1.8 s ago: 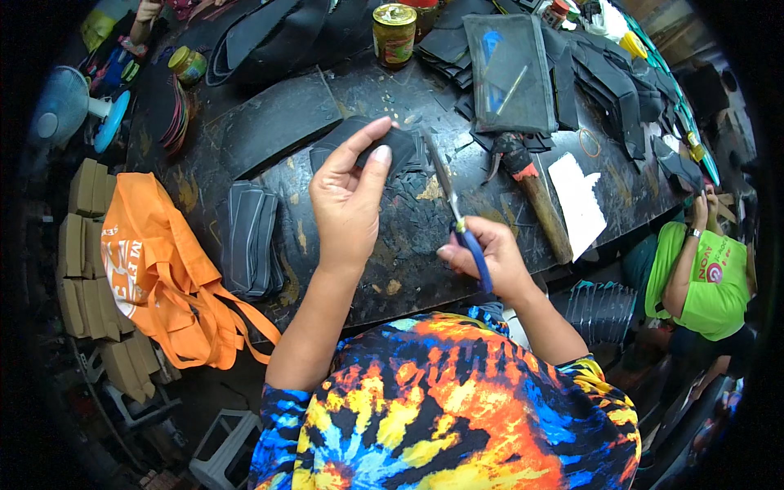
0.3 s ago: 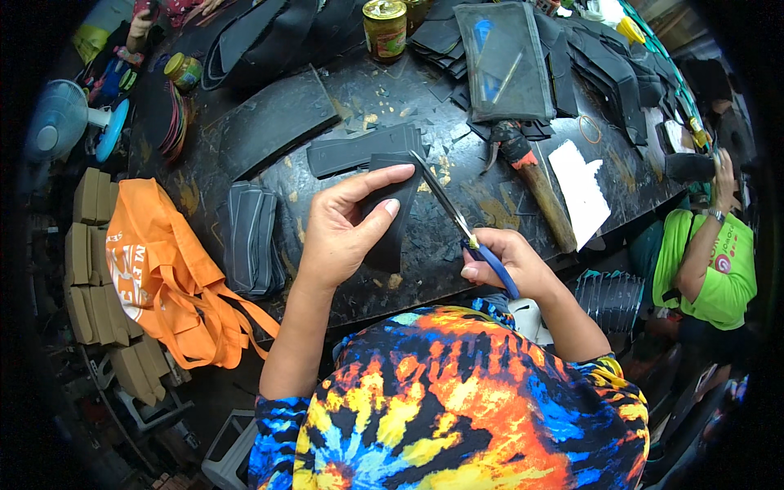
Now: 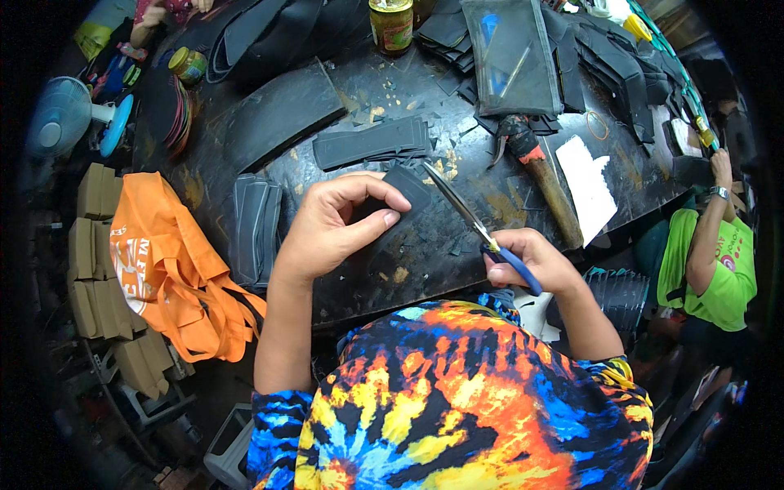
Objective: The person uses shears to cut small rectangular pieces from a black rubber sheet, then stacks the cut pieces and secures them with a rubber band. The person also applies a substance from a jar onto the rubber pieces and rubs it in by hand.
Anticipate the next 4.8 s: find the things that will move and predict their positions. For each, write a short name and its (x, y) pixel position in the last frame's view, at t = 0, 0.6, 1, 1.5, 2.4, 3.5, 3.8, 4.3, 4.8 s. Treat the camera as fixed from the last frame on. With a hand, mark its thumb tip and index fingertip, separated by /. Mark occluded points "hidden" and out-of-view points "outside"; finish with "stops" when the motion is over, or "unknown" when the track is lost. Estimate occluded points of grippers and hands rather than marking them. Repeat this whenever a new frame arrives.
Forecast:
blue-handled shears: (483, 233) (478, 251) (491, 213) (502, 186) (463, 204) (521, 123) (491, 179) (470, 202) (466, 201)
black rectangular rubber piece: (385, 208) (374, 244) (273, 216) (260, 223) stops
black rectangular rubber piece: (369, 142) (369, 142) (369, 142) (388, 135) (398, 168) (469, 158) (416, 109) stops
left hand: (390, 217)/(405, 200) (380, 259)/(405, 236) (279, 213)/(286, 184) (387, 138)/(384, 119) (406, 156)/(409, 128) (456, 196)/(418, 128) (425, 137)/(414, 99) (430, 130)/(407, 87) (429, 131)/(407, 90)
right hand: (482, 278)/(494, 272) (490, 292)/(507, 283) (489, 251)/(499, 254) (494, 215)/(487, 225) (455, 241)/(460, 244) (470, 163)/(478, 156) (470, 224)/(473, 221) (451, 241)/(462, 239) (446, 241)/(462, 242)

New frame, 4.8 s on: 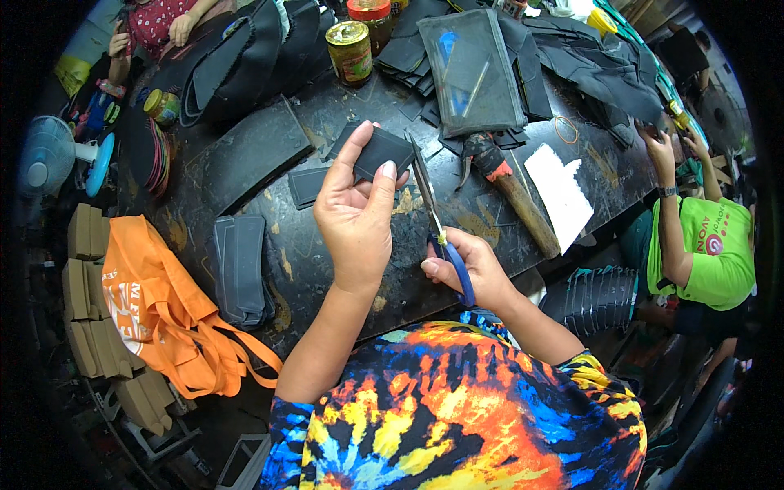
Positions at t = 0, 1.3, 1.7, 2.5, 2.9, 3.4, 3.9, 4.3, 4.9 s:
blue-handled shears: (436, 225) (451, 243) (445, 242) (458, 267) (457, 272) (458, 265) (466, 221) (472, 214) (444, 228)
black rectangular rubber piece: (372, 149) (365, 230) (367, 233) (354, 258) (352, 274) (353, 281) (241, 267) stops
black rectangular rubber piece: (307, 185) (307, 185) (307, 185) (307, 185) (307, 185) (307, 185) (307, 185) (353, 171) (358, 196)
left hand: (389, 164)/(366, 125) (374, 220)/(379, 186) (376, 222)/(382, 187) (363, 276)/(383, 251) (364, 294)/(386, 271) (358, 287)/(383, 260) (231, 236)/(214, 199) (362, 175)/(359, 150) (366, 180)/(373, 162)
right hand: (419, 267)/(436, 266) (448, 286)/(458, 282) (442, 285)/(453, 282) (473, 305)/(474, 297) (467, 309)/(484, 298) (466, 302)/(484, 289) (466, 253)/(472, 259) (473, 244)/(470, 255) (442, 272)/(446, 271)

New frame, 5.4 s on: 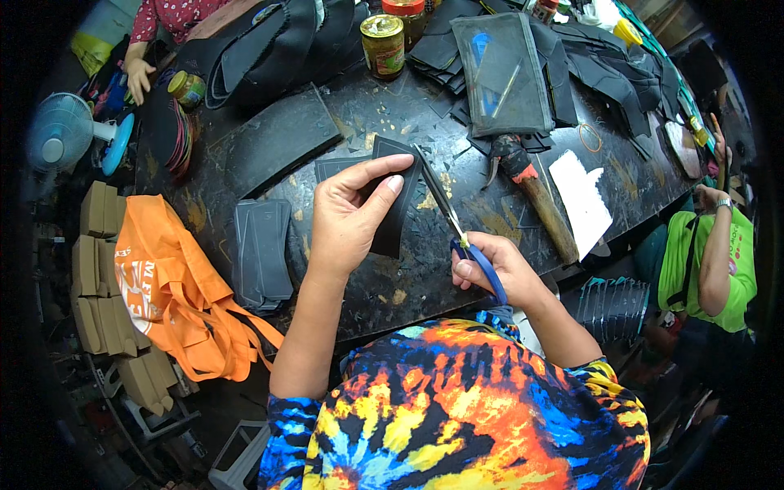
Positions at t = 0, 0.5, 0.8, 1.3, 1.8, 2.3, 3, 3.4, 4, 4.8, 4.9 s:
blue-handled shears: (458, 229) (478, 198) (479, 149) (466, 223) (462, 229) (463, 230) (467, 192) (468, 235) (464, 240) (472, 257) (474, 263)
black rectangular rubber piece: (391, 198) (400, 220) (412, 190) (374, 165) (372, 166) (374, 168) (401, 204) (382, 205) (383, 222) (377, 242) (375, 246)
left hand: (400, 181)/(406, 158) (414, 221)/(413, 201) (408, 215)/(377, 162) (397, 171)/(385, 133) (398, 172)/(388, 132) (401, 175)/(391, 134) (400, 202)/(396, 169) (389, 206)/(394, 175) (393, 211)/(404, 179) (389, 247)/(398, 216) (384, 264)/(398, 234)
right hand: (450, 266)/(457, 269) (449, 247)/(460, 238) (438, 191)/(448, 184) (456, 256)/(456, 258) (455, 264)/(460, 269) (453, 271)/(464, 271) (433, 250)/(444, 234) (464, 276)/(468, 274) (456, 280)/(469, 279) (472, 296)/(481, 293) (482, 300)/(487, 296)

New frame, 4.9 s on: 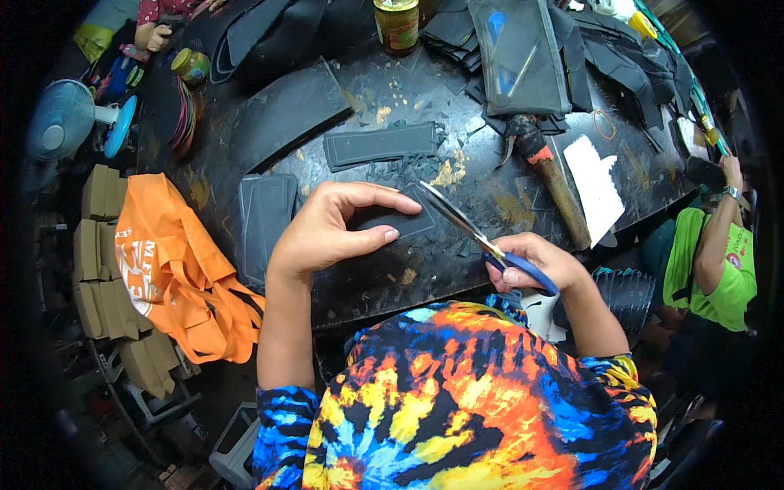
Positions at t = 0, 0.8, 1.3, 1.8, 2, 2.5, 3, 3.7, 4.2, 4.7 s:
blue-handled shears: (486, 244) (482, 254) (508, 184) (497, 200) (476, 215) (465, 209) (488, 177) (479, 203) (465, 209) (466, 212)
black rectangular rubber piece: (386, 222) (382, 243) (266, 224) stops
black rectangular rubber piece: (380, 145) (380, 145) (380, 145) (399, 135) (389, 168) (393, 185) (415, 214) (363, 119) (385, 130) (387, 132)
left hand: (395, 241)/(410, 210) (387, 262)/(409, 230) (356, 146)/(357, 129) (402, 137)/(385, 91) (392, 147)/(395, 120) (401, 168)/(406, 139) (426, 215)/(420, 195) (403, 145)/(389, 105) (411, 148)/(393, 106) (416, 149)/(401, 110)
right hand: (495, 283)/(498, 279) (489, 295)/(499, 283) (500, 214)/(496, 222) (492, 231)/(486, 237) (472, 252)/(474, 254) (457, 249)/(464, 250) (463, 227)/(473, 214) (464, 244)/(470, 241) (448, 250)/(465, 248) (447, 251)/(466, 249)

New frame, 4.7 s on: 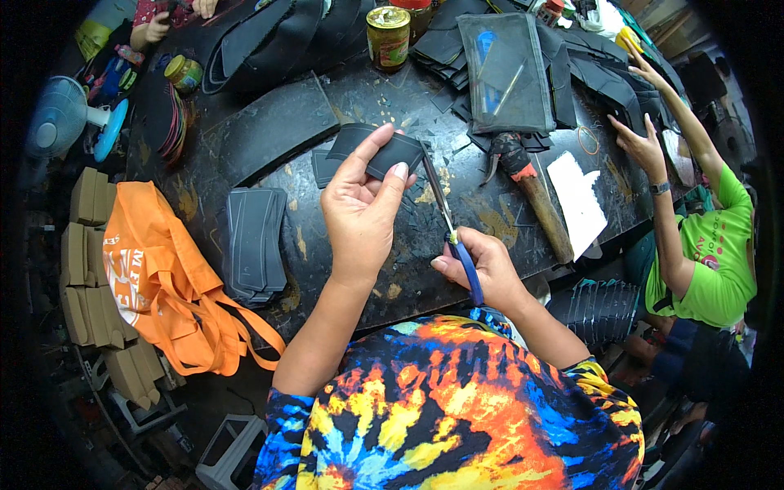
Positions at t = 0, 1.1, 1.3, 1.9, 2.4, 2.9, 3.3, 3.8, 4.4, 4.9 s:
blue-handled shears: (451, 228) (462, 234) (462, 235) (461, 238) (466, 262) (463, 263) (464, 262) (490, 202) (478, 218) (448, 220)
black rectangular rubber piece: (376, 151) (383, 222) (383, 223) (383, 224) (361, 258) (359, 263) (350, 269) (253, 242) stops
black rectangular rubber piece: (323, 165) (323, 165) (323, 165) (323, 165) (323, 165) (323, 165) (323, 165) (323, 165) (376, 159) (383, 196)
left hand: (403, 167)/(389, 129) (387, 216)/(400, 173) (388, 217)/(401, 173) (390, 217)/(404, 178) (354, 272)/(384, 243) (358, 279)/(386, 245) (358, 284)/(386, 249) (324, 167)/(326, 144) (380, 151)/(369, 108) (387, 173)/(393, 148)
right hand: (431, 266)/(451, 264) (455, 271)/(466, 273) (454, 271)/(465, 274) (451, 277)/(465, 278) (477, 300)/(489, 293) (474, 301)/(491, 290) (472, 302)/(490, 289) (487, 226)/(480, 241) (474, 248)/(470, 257) (439, 259)/(446, 260)

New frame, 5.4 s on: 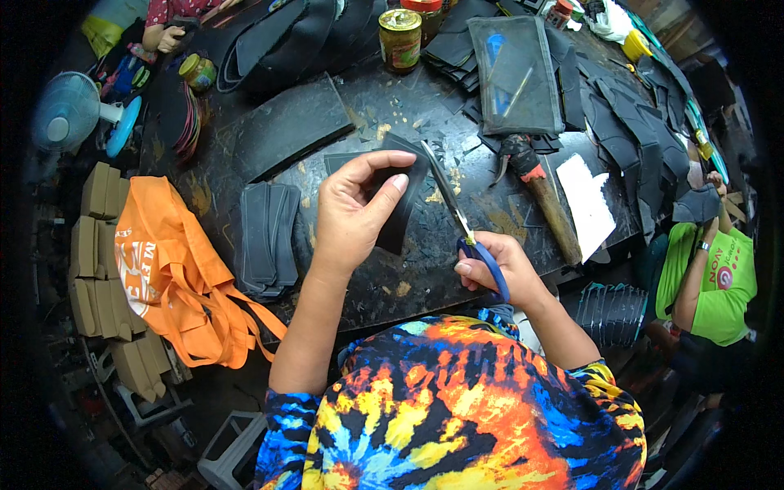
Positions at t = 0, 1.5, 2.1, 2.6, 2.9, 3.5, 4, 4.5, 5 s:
blue-handled shears: (464, 227) (475, 236) (474, 198) (470, 240) (463, 240) (470, 245) (472, 267) (468, 260) (500, 203)
black rectangular rubber piece: (398, 196) (378, 244) (412, 191) (384, 214) (384, 219) (382, 215) (367, 261) (353, 258) (266, 235)
left hand: (402, 181)/(410, 155) (391, 254)/(397, 237) (400, 175)/(398, 145) (388, 206)/(397, 176) (391, 210)/(401, 179) (385, 224)/(393, 201) (368, 281)/(394, 251) (356, 268)/(370, 237) (395, 152)/(396, 135)
right hand: (455, 266)/(463, 269) (471, 282)/(483, 274) (433, 246)/(442, 225) (465, 281)/(476, 280) (457, 278)/(470, 279) (467, 289)/(481, 286) (483, 307)/(496, 298) (476, 302)/(494, 292) (499, 227)/(487, 243)

